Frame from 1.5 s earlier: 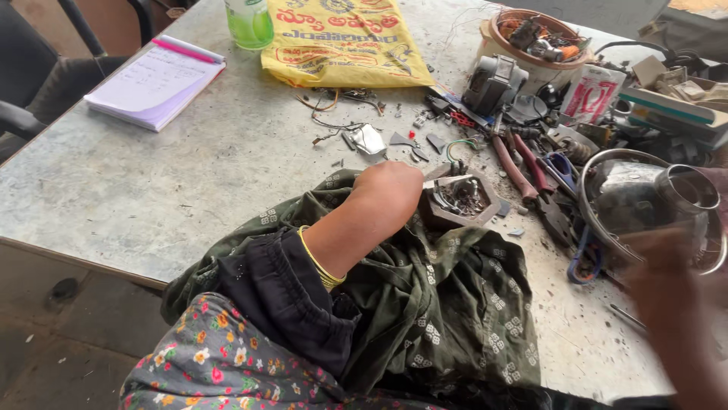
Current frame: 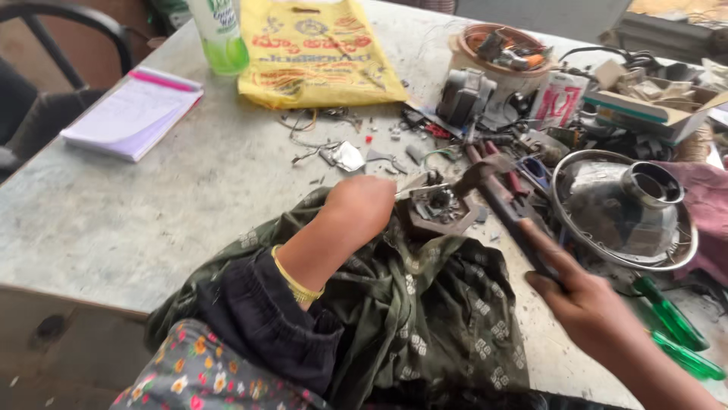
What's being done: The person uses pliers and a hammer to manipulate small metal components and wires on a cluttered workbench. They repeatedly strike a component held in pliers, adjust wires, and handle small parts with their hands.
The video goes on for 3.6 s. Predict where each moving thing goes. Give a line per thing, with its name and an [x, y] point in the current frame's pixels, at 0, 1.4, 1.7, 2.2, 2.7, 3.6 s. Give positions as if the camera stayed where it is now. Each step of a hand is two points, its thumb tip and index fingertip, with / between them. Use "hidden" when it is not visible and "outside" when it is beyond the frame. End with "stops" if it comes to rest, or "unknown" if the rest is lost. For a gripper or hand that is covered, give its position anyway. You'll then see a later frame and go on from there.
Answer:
claw hammer with dark handle: [506, 214] hidden hidden [501, 200] stops
needle-nose pliers: [412, 191] [438, 193] [440, 192] [442, 191] [444, 197] [420, 206]
grey plug with green and yellow wires: [437, 191] [475, 189] [480, 188] [509, 182] [504, 184] [484, 187]
left hand: [378, 203]/[380, 204] [426, 204]/[431, 187] [428, 205]/[433, 185] [432, 204]/[439, 185] [443, 217]/[447, 210] [415, 232]/[426, 207]
right hand: [531, 281]/[535, 230] [477, 210]/[487, 191] [480, 205]/[494, 189] [510, 193]/[534, 174] [507, 200]/[527, 185] [478, 210]/[501, 189]

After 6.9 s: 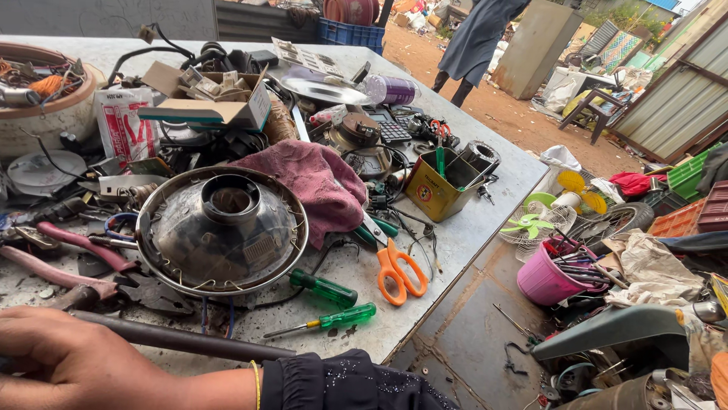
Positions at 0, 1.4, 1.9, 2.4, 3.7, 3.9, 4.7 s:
claw hammer with dark handle: [159, 336] [159, 336] [159, 336] [159, 336] [159, 336] [159, 336] [90, 346]
right hand: [0, 394]/outside [3, 355]/outside [3, 349]/outside outside outside [45, 402]/[13, 340] [206, 318]/[187, 268]

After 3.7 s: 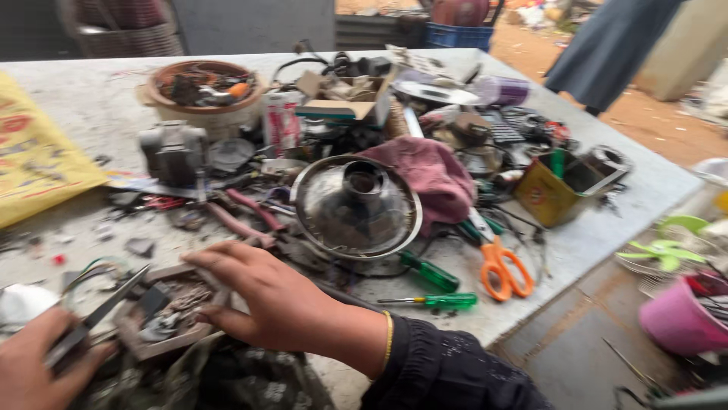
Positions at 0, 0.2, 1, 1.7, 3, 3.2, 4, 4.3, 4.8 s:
claw hammer with dark handle: [332, 295] [332, 295] [272, 273] [240, 273] [222, 271] [240, 234] [235, 258] stops
needle-nose pliers: [91, 321] [107, 325] [164, 286] [169, 277] [153, 280] [128, 293] [185, 307] [185, 312] [190, 305]
grey plug with green and yellow wires: [142, 302] [142, 302] [150, 310] [153, 300] [169, 297] [163, 284] [202, 295] [211, 296] [214, 293]
left hand: [121, 344]/[89, 332] [124, 352]/[97, 343] [158, 338]/[133, 324] [138, 321]/[147, 319] [119, 323]/[125, 333] [119, 319]/[113, 305] [177, 325]/[148, 317] [171, 336]/[149, 323] [179, 328]/[155, 323]
right hand: [205, 318]/[189, 259] [232, 313]/[217, 265] [332, 278]/[321, 235] [322, 281]/[306, 258] [296, 291]/[287, 280] [300, 276]/[275, 243] [233, 306]/[235, 290] [235, 304]/[235, 314] [244, 304]/[241, 287]

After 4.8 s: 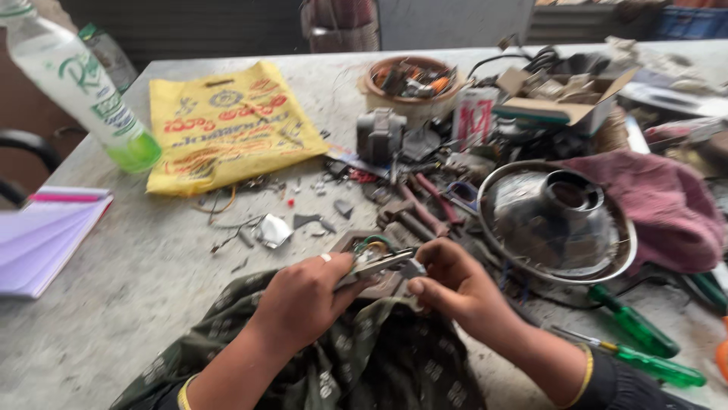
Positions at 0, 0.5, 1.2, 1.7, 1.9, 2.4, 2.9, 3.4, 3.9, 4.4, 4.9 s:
claw hammer with dark handle: [421, 233] [421, 233] [438, 231] [425, 245] [425, 245] [425, 245] [425, 245] [425, 245] [424, 238] [423, 232] [430, 250]
needle-nose pliers: [373, 268] [379, 275] [291, 245] [294, 232] [311, 227] [323, 235] [302, 210] [318, 220] [316, 240] [331, 250] [340, 254]
grey plug with green and yellow wires: [402, 264] [408, 267] [339, 219] [339, 219] [339, 219] [339, 219] [293, 194] [330, 203] [354, 231] [360, 242] [354, 255]
left hand: [362, 283]/[346, 273] [376, 292]/[353, 286] [307, 251]/[288, 241] [292, 259]/[278, 226] [309, 247]/[291, 229] [320, 249]/[305, 231] [305, 227]/[285, 217] [318, 236]/[298, 224] [312, 260]/[301, 245] [319, 270]/[314, 249] [324, 285]/[324, 261]
right hand: [414, 281]/[412, 265] [429, 274]/[419, 282] [428, 282]/[427, 246] [440, 265]/[426, 230] [382, 317]/[363, 264] [425, 263]/[425, 217] [420, 261]/[417, 241] [402, 262]/[380, 249] [389, 260]/[379, 241] [469, 251]/[446, 222] [475, 280]/[468, 234]

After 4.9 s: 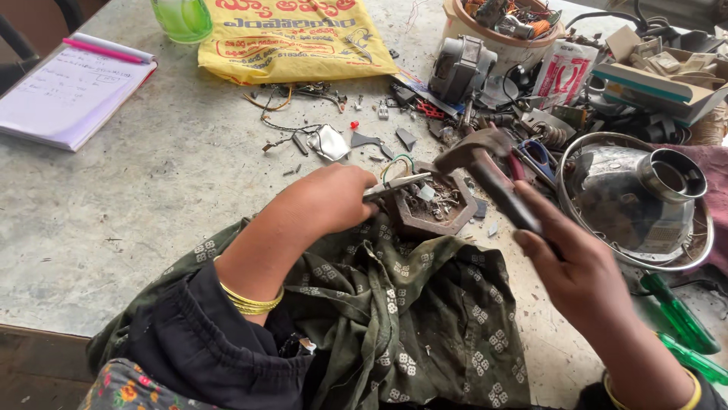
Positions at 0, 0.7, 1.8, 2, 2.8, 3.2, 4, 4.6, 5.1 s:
claw hammer with dark handle: [506, 199] [477, 207] [493, 187] [522, 177] [497, 185] [512, 211] [517, 142] [480, 176] [570, 127]
needle-nose pliers: [390, 186] [402, 183] [401, 181] [402, 181] [434, 186] [429, 182] [375, 169] stops
grey plug with green and yellow wires: [417, 187] [408, 176] [415, 181] [416, 183] [464, 168] [429, 183] [391, 165] [399, 169] [399, 170]
left hand: [369, 212]/[371, 189] [362, 196]/[368, 201] [365, 195]/[368, 200] [362, 197]/[368, 200] [420, 202]/[406, 193] [415, 204]/[401, 197] [355, 195]/[352, 186] [351, 197]/[351, 181] [351, 197]/[353, 178]
right hand: [529, 242]/[535, 195] [525, 249]/[513, 216] [530, 238]/[529, 207] [542, 233]/[542, 189] [478, 193]/[467, 186] [498, 199]/[490, 194] [516, 200]/[528, 149] [511, 227]/[502, 201] [548, 197]/[556, 157]

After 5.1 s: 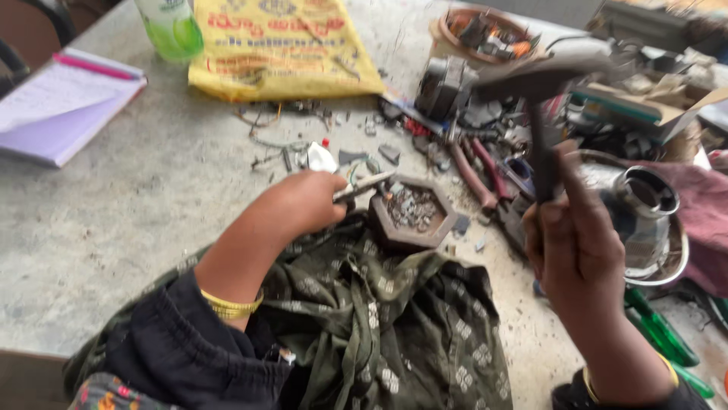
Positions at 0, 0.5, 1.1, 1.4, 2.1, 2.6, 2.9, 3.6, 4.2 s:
claw hammer with dark handle: [544, 148] [445, 204] [467, 197] [496, 186] [554, 162] [437, 205] [514, 187] [550, 139] [444, 207]
needle-nose pliers: [359, 188] [359, 187] [358, 186] [375, 194] [370, 188] [365, 189] stops
left hand: [338, 212]/[341, 192] [334, 211]/[336, 195] [343, 209]/[339, 196] [368, 218]/[356, 213] [364, 212]/[352, 210] [358, 211]/[350, 208] [358, 211]/[349, 210] [357, 212]/[345, 211] [352, 208]/[341, 202]
right hand: [528, 213]/[534, 175] [484, 237]/[473, 213] [490, 235]/[486, 193] [519, 223]/[511, 179] [532, 223]/[525, 200] [498, 238]/[476, 209] [501, 218]/[493, 197] [534, 216]/[538, 175] [480, 240]/[472, 206]

